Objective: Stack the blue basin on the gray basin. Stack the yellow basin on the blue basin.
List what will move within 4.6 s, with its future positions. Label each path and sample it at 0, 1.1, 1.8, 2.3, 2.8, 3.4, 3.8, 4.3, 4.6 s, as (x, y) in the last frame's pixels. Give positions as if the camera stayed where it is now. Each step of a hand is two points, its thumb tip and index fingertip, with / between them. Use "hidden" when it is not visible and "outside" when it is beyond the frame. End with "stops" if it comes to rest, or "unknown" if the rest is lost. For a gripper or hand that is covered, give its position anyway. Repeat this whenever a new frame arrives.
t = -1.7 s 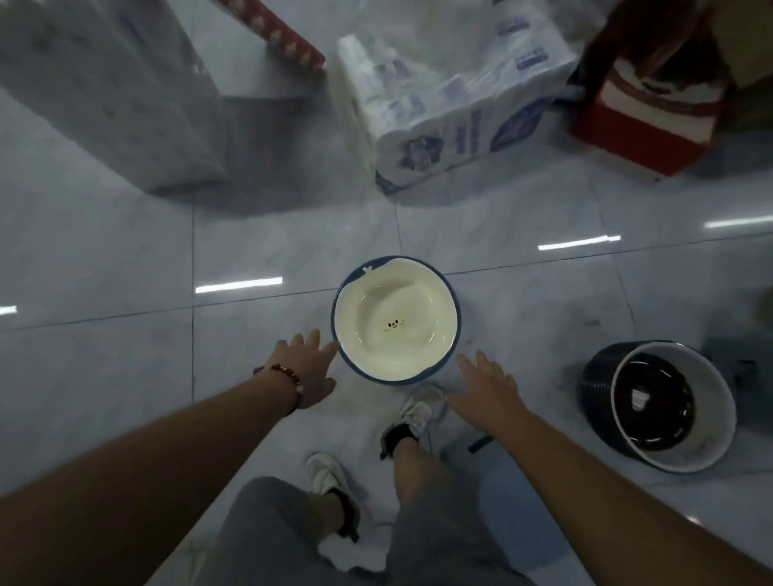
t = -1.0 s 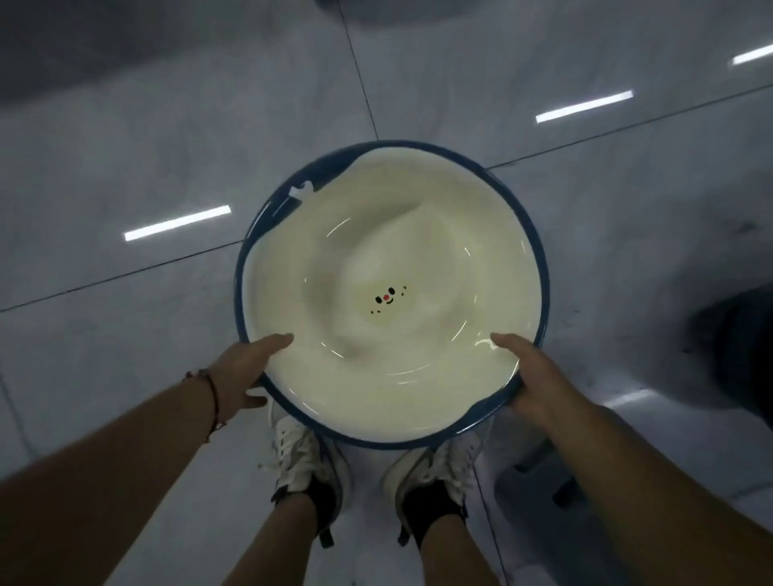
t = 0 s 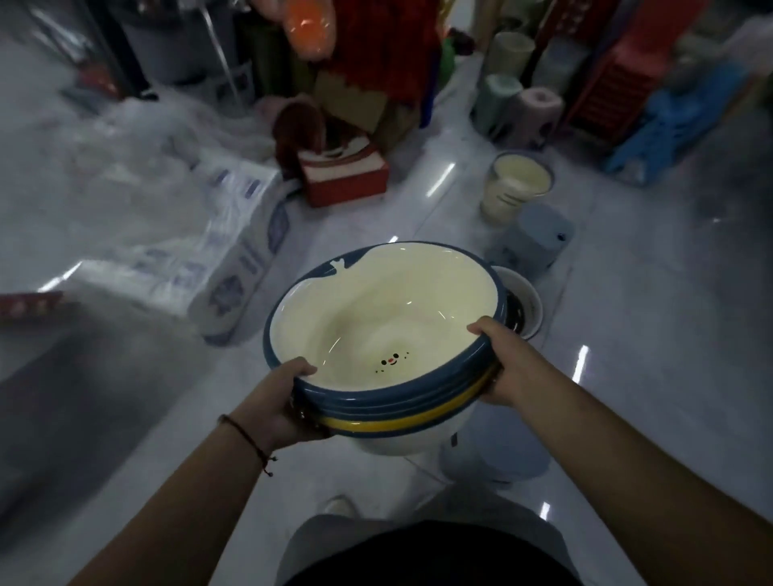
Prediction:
stack of blue-rimmed cream basins: (385, 344) outside outside outside outside outside outside outside outside
left hand: (324, 373)/(323, 378) outside outside outside outside outside outside outside outside
right hand: (457, 328)/(462, 340) outside outside outside outside outside outside outside outside

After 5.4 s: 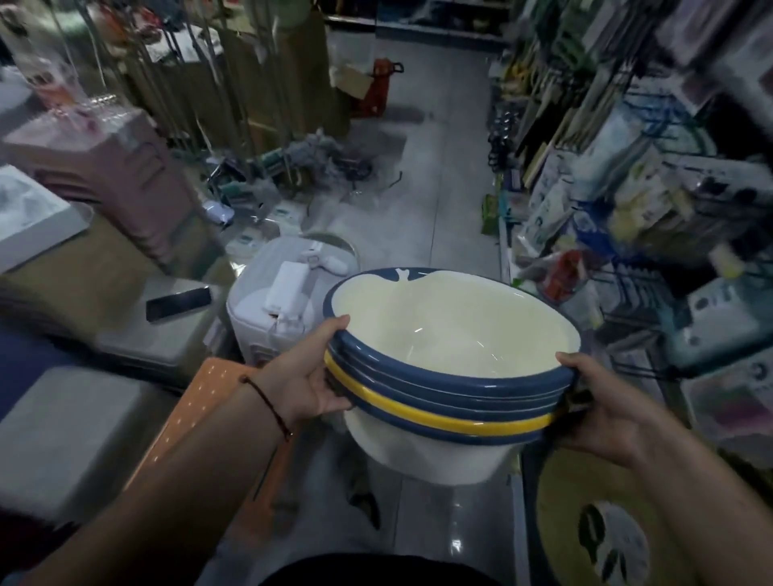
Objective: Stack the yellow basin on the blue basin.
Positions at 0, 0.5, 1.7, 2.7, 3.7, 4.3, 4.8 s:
stack of blue-rimmed cream basins: (449, 371) (458, 244) (331, 160) (318, 258) (297, 137) hidden hidden
left hand: (356, 318)/(359, 350) (403, 176)/(399, 212) (298, 159)/(310, 175) (323, 268)/(318, 278) (216, 137)/(185, 144) (297, 29)/(277, 18) (480, 96)/(511, 107)
right hand: (544, 355)/(529, 373) (524, 213)/(517, 232) (352, 131)/(358, 134) (334, 225)/(333, 226) (219, 114)/(197, 112) outside (399, 67)/(359, 71)

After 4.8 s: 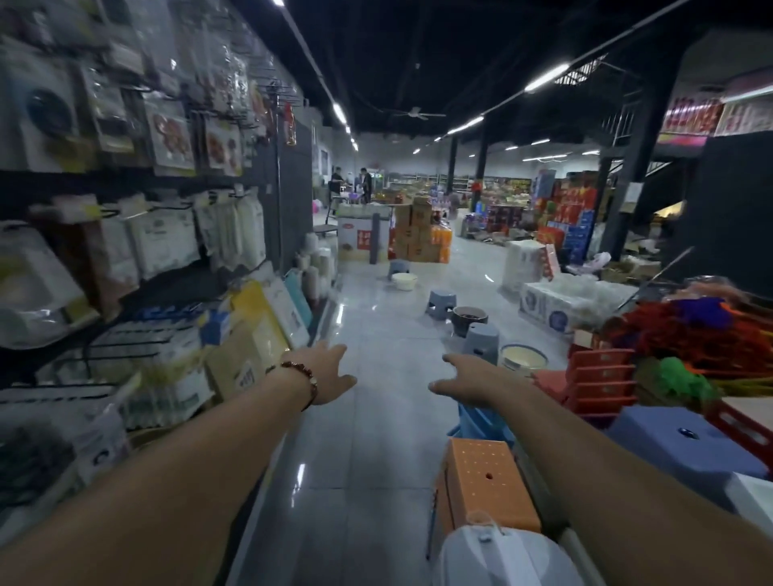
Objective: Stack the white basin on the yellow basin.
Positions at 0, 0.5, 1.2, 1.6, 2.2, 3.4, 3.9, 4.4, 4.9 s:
left hand: (356, 375)/(342, 344) (341, 312)/(344, 291) (351, 274)/(351, 263) (338, 264)/(339, 256) (370, 258)/(370, 253) (380, 244)/(380, 241) (385, 237)/(383, 236) (387, 233)/(387, 232) (395, 231)/(394, 231)
right hand: (429, 385)/(444, 353) (392, 327)/(403, 308) (385, 281)/(391, 272) (369, 270)/(376, 264) (389, 257)/(397, 260) (395, 249)/(400, 249) (398, 241)/(401, 241) (399, 238)/(403, 239) (406, 236)/(409, 236)

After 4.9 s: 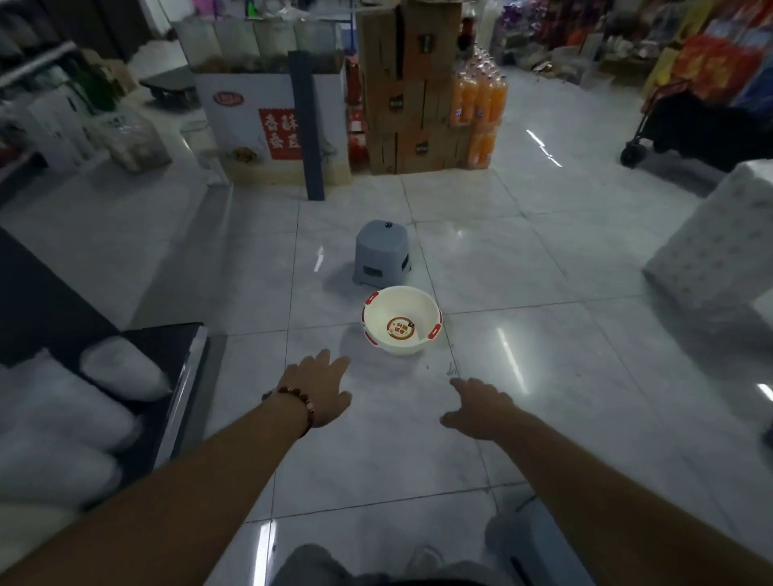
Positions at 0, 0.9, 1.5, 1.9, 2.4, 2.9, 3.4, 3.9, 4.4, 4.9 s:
stack of white basins with red handles: (401, 320) (401, 320) (401, 320) (403, 316) (432, 243) (477, 175) (323, 296) (63, 525) outside hidden
left hand: (351, 390)/(346, 351) (360, 265)/(363, 258) (378, 307)/(374, 306) (374, 323)/(375, 324) (407, 219)/(405, 232) (477, 116)/(468, 148) (410, 227)/(425, 282) (231, 503)/(266, 559) outside unknown
right hand: (437, 418)/(452, 378) (411, 282)/(424, 276) (405, 323)/(417, 332) (413, 339)/(414, 339) (450, 255)/(451, 265) (490, 178)/(486, 207) (198, 365)/(221, 383) outside outside unknown

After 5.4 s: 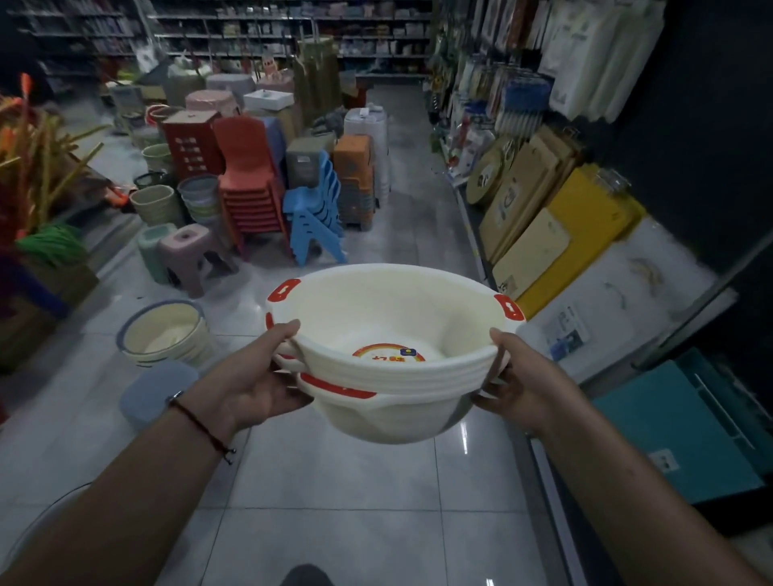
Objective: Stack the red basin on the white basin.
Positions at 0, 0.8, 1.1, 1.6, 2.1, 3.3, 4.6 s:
stack of white basins with red handles: (394, 349) (401, 207) (408, 186) (419, 134) (400, 114) (418, 83) (414, 69)
left hand: (308, 324)/(315, 341) (352, 192)/(350, 206) (367, 165)/(362, 181) (386, 124)/(383, 136) (374, 100)/(373, 111) (398, 69)/(398, 78) (402, 53)/(405, 54)
right hand: (484, 334)/(482, 342) (451, 195)/(451, 205) (452, 170)/(452, 180) (454, 119)/(454, 123) (426, 97)/(426, 105) (436, 65)/(437, 73) (428, 54)/(429, 57)

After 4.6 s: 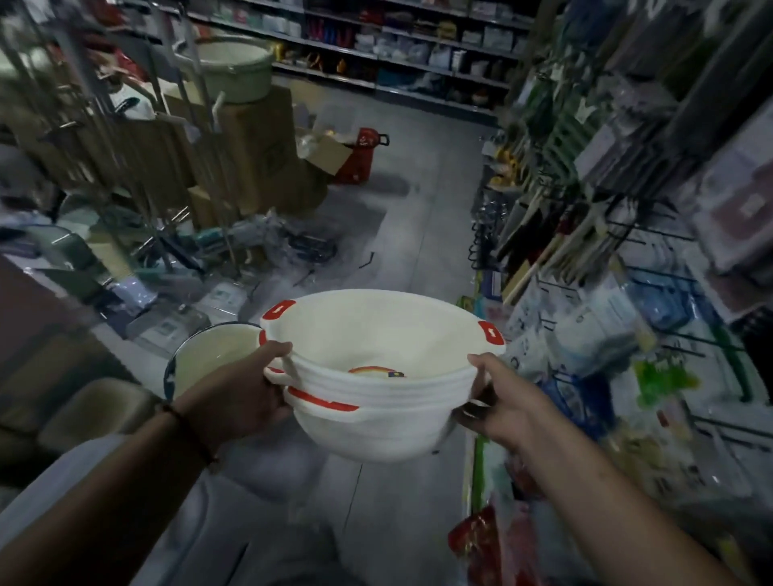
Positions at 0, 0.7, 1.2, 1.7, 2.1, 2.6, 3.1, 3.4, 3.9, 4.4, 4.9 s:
stack of white basins with red handles: (380, 372) (315, 268) (225, 298) (236, 369) (237, 371) (242, 377) (242, 377) (242, 377) hidden hidden hidden
left hand: (298, 346)/(311, 363) (246, 234)/(254, 250) (192, 299)/(195, 299) (238, 377)/(241, 382) (246, 385)/(243, 388) (245, 397)/(236, 411) (124, 294)/(78, 308) outside outside unknown
right hand: (461, 360)/(460, 368) (351, 229)/(355, 236) (256, 247)/(251, 247) (260, 323)/(265, 325) (266, 327)/(264, 322) (268, 333)/(269, 330) (167, 242)/(153, 239) (32, 156)/outside outside unknown

